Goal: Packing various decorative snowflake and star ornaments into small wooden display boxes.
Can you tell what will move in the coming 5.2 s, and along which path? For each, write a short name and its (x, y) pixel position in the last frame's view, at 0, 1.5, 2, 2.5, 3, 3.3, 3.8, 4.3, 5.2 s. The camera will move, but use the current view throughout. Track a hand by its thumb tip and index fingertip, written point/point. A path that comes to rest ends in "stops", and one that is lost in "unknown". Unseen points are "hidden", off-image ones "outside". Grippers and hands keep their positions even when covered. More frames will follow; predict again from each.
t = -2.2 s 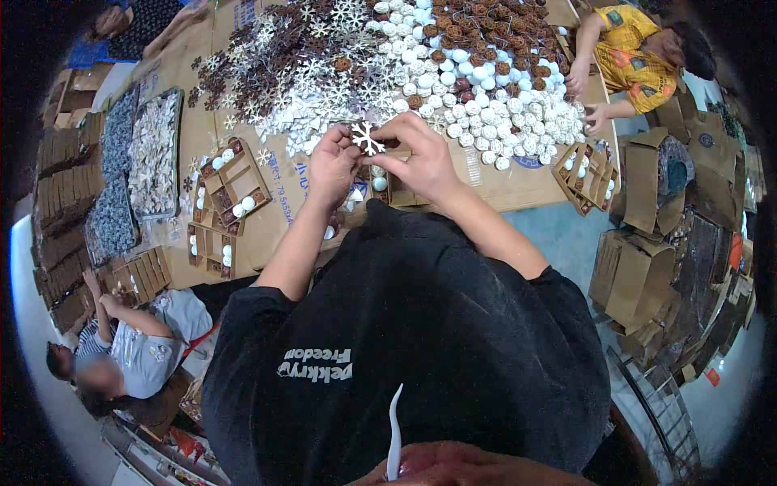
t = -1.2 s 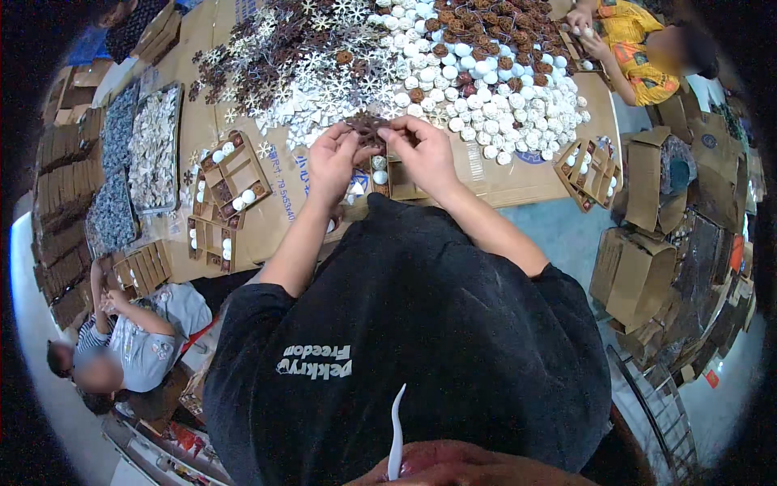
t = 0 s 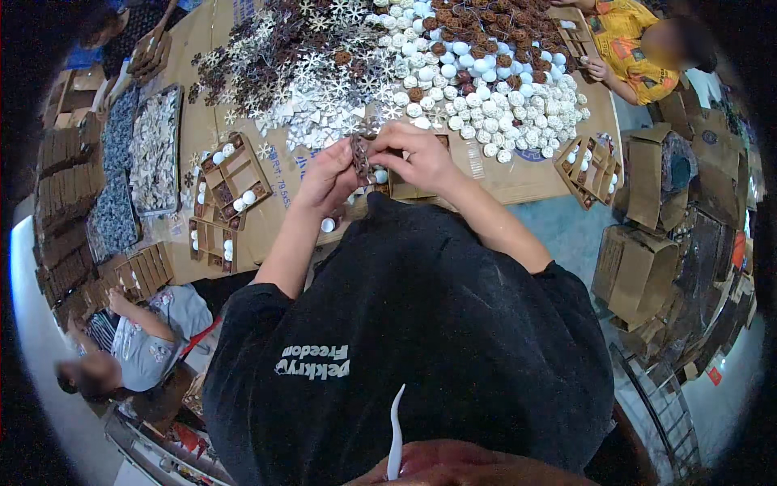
bunch of brown and white wooden snowflakes: (361, 158) (379, 155) (390, 157) (405, 169) (412, 178) (399, 146) (394, 160) (397, 161) (402, 163)
wooden compartment box with ball ornaments: (408, 175) (408, 175) (408, 175) (408, 175) (408, 175) (415, 161) (398, 173) (391, 178) (398, 174)
left hand: (346, 145)/(367, 139) (364, 157)/(364, 144) (379, 161)/(377, 145) (399, 175)/(398, 173) (409, 177)/(407, 174) (389, 162)/(381, 154) (365, 178)/(359, 173) (370, 184)/(369, 182) (375, 187)/(372, 179)
right hand: (376, 160)/(375, 152) (397, 164)/(390, 146) (391, 171)/(399, 157) (406, 180)/(416, 171) (416, 174)/(424, 174) (404, 145)/(413, 143) (394, 161)/(402, 153) (399, 151)/(402, 153) (403, 154)/(408, 152)

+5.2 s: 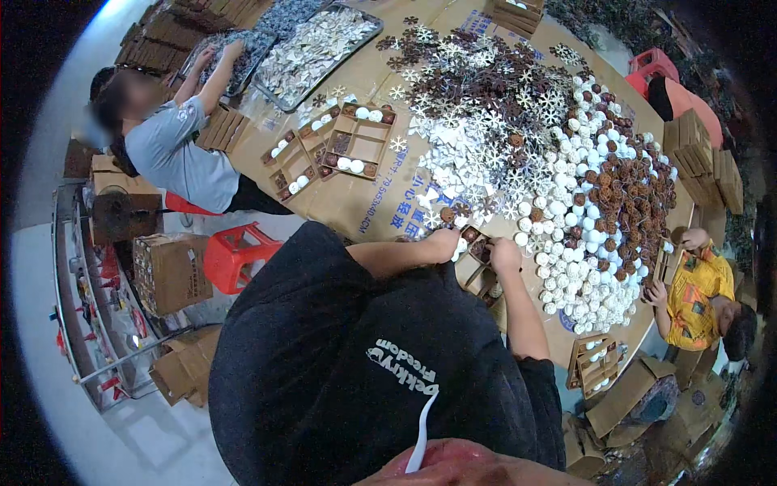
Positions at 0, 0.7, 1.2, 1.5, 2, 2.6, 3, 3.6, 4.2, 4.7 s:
bunch of brown and white wooden snowflakes: (481, 250) (480, 246) (478, 247) (484, 240) (393, 146) (330, 140) stops
wooden compartment box with ball ornaments: (484, 265) (482, 263) (481, 263) (487, 259) (412, 155) (354, 134) stops
left hand: (447, 249)/(450, 241) (449, 251)/(450, 245) (450, 247)/(452, 239) (452, 238)/(452, 230) (371, 174)/(372, 174) (342, 163)/(351, 170) (373, 238)/(364, 231) (368, 244)/(364, 219) (312, 120)/(298, 88) (427, 245)/(429, 222)
right hand: (488, 245)/(492, 247) (486, 250)/(491, 247) (485, 249)/(488, 250) (497, 250)/(503, 240) (523, 298)/(530, 291) (508, 307)/(513, 304) (496, 307)/(505, 305) (498, 308)/(504, 308) (594, 375)/(584, 369) (591, 375)/(587, 371)

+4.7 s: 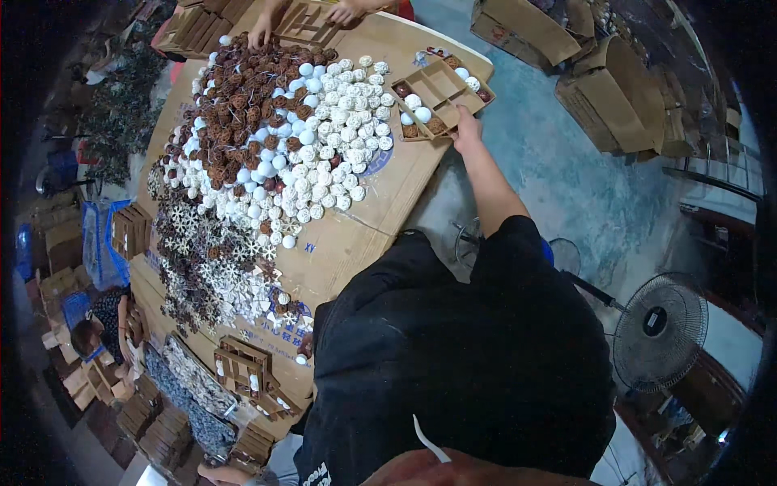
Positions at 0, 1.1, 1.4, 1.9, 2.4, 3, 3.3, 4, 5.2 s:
wooden compartment box with ball ornaments: (442, 96) (344, 270) (341, 273) (340, 267) (321, 280) (310, 290) stops
bunch of white wooden snowflakes with strings: hidden hidden hidden hidden hidden (212, 282) (232, 296) (225, 318) (242, 321)
left hand: (278, 361)/(266, 354) (330, 310)/(336, 305) (327, 303)/(332, 303) (328, 297)/(335, 296) (314, 312)/(315, 309) (234, 319)/(220, 320) (217, 313)/(214, 310) (214, 324)/(212, 321) (234, 332)/(234, 326)
right hand: (456, 103)/(454, 106) (326, 255)/(318, 247) (326, 247)/(321, 244) (326, 240)/(348, 220) (240, 235)/(246, 222) (208, 277)/(209, 268) (230, 283)/(226, 268) (228, 319)/(224, 307) (240, 310)/(243, 304)

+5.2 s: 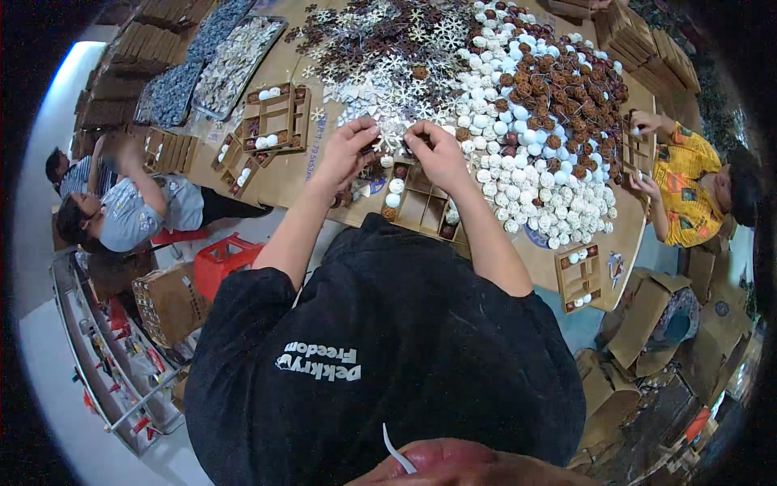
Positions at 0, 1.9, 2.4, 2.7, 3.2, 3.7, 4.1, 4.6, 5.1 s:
bunch of white wooden snowflakes with strings: (390, 137) (391, 147) (387, 139) (391, 148) (398, 151) (395, 151) (394, 148) (393, 143) (392, 179)
left hand: (374, 129)/(377, 125) (376, 145)/(380, 135) (377, 139)/(385, 126) (379, 138)/(387, 137) (386, 141)/(388, 139) (380, 135)/(384, 133) (384, 135)/(385, 137) (383, 128)/(383, 127) (386, 129)/(383, 129)
right hand: (409, 137)/(410, 136) (432, 137)/(428, 130) (405, 152)/(407, 139) (403, 157)/(403, 141) (424, 146)/(420, 142) (426, 159)/(423, 154) (426, 148)/(421, 145) (406, 177)/(406, 169) (415, 165)/(404, 158)

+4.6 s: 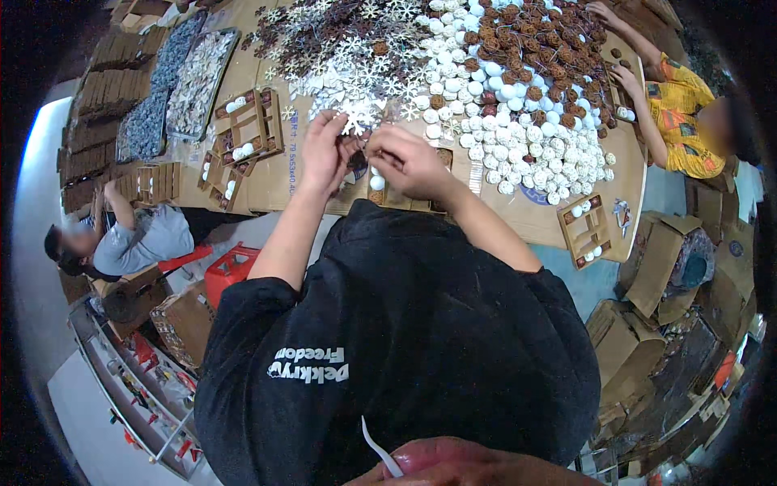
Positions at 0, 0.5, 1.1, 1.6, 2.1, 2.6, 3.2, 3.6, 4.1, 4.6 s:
bunch of white wooden snowflakes with strings: (357, 128) (367, 164) (385, 146) (362, 147) (365, 153) (366, 169) (376, 131) (405, 126) (391, 131) (387, 130)
left hand: (345, 114)/(345, 113) (348, 114)/(346, 115) (384, 158)/(380, 152) (361, 141)/(364, 138) (373, 160)/(370, 151) (368, 151)/(380, 146) (371, 125)/(360, 79) (414, 137)/(422, 111) (391, 122)/(391, 79) (378, 121)/(363, 71)
right hand: (376, 160)/(374, 152) (387, 144)/(376, 139) (397, 123)/(394, 129) (373, 140)/(375, 139) (383, 128)/(382, 129) (381, 125)/(380, 125) (399, 111)/(392, 115) (423, 89)/(418, 97) (423, 89)/(419, 85) (406, 122)/(408, 120)

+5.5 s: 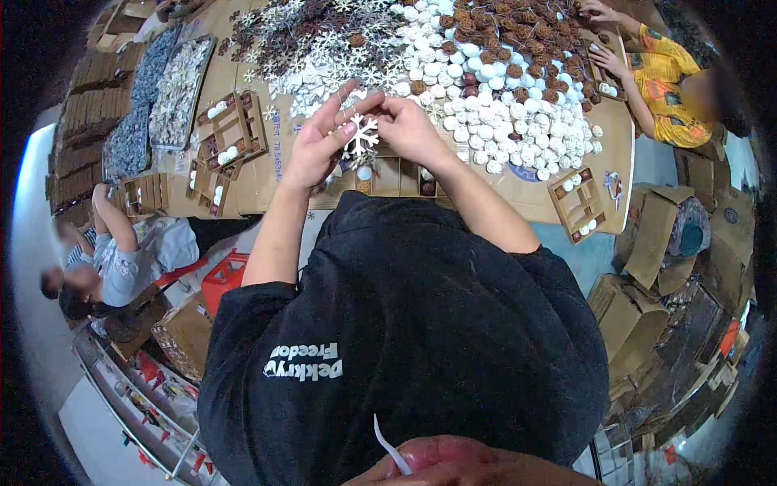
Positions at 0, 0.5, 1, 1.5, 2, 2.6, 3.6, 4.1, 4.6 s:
bunch of white wooden snowflakes with strings: (361, 136) (354, 125) (350, 115) (350, 119) (353, 120) (353, 143) (373, 133) (371, 142) (355, 117)
left hand: (356, 123)/(352, 82) (343, 114)/(338, 74) (334, 106)/(313, 79) (336, 108)/(338, 85) (336, 111)/(330, 90) (357, 135)/(350, 102) (400, 147)/(388, 102) (383, 143)/(388, 108) (356, 113)/(315, 71)
right hand: (367, 120)/(365, 119) (369, 125)/(357, 110) (374, 125)/(382, 117) (366, 125)/(369, 118) (370, 130)/(372, 125) (389, 111)/(389, 111) (376, 112)/(373, 99) (385, 98)/(383, 88) (376, 140)/(381, 117)

